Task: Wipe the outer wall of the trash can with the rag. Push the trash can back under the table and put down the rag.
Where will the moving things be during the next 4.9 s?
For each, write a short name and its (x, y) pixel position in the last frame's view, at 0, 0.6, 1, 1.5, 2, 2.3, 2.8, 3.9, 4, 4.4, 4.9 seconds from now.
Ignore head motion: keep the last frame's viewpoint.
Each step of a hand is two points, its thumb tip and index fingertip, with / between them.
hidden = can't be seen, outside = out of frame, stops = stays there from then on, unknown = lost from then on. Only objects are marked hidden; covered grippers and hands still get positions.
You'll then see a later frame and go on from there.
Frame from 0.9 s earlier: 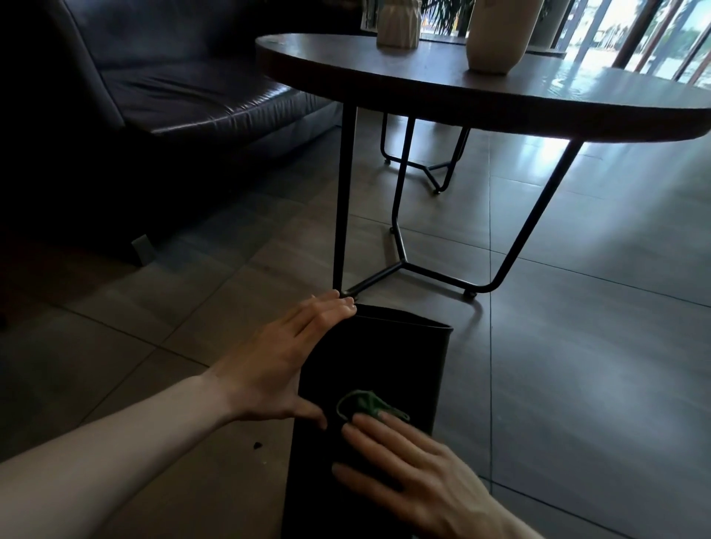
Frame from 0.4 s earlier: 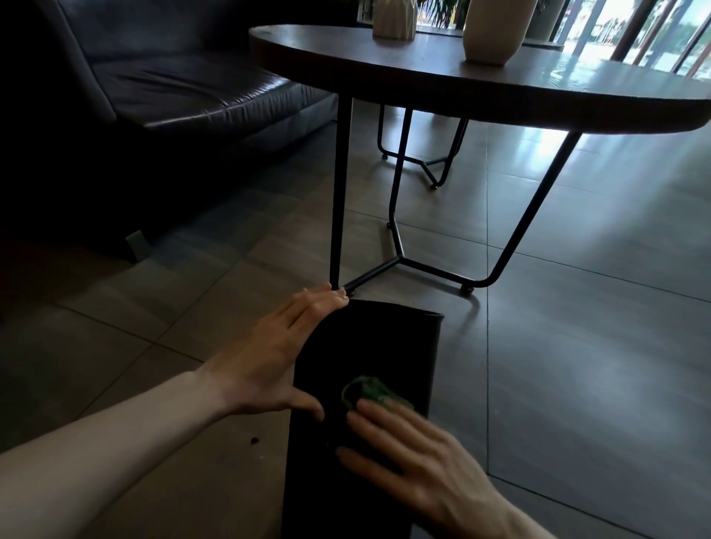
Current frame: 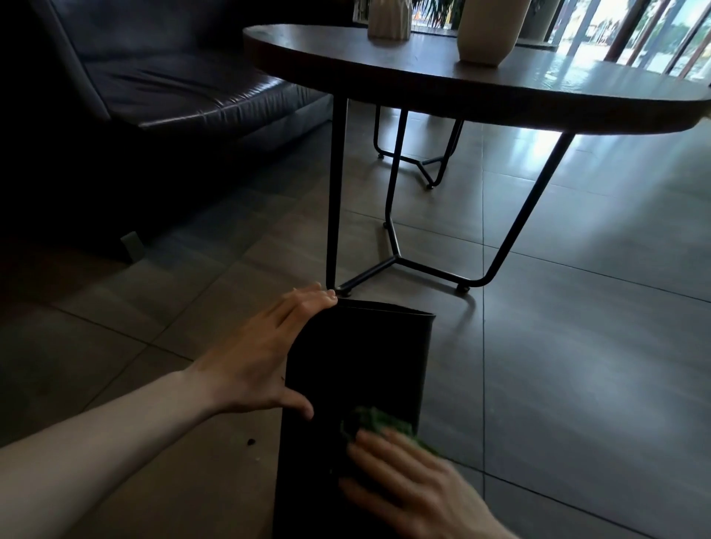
black trash can: (350, 420) (329, 419) (303, 421) (354, 388) (382, 373) (378, 371) (380, 385) stops
green rag: (383, 431) (476, 351) (424, 378) (425, 382) (470, 395) (483, 417) (462, 439) (437, 343) (439, 334) (471, 300) outside
left hand: (317, 420)/(336, 298) (282, 427)/(310, 310) (229, 427)/(256, 316) (297, 405)/(317, 312) (326, 385)/(378, 375) (310, 372)/(354, 374) (330, 402)/(365, 380) (381, 346)/(417, 311) (379, 333)/(410, 306) (377, 292)/(433, 266) outside
right hand: (370, 492)/(343, 476) (476, 339)/(468, 310) (418, 357)/(402, 346) (416, 373)/(416, 355) (448, 398)/(441, 373) (451, 424)/(425, 380) (454, 418)/(440, 366) (476, 369)/(458, 337) (485, 362)/(467, 328) (539, 357)/(514, 297) unknown

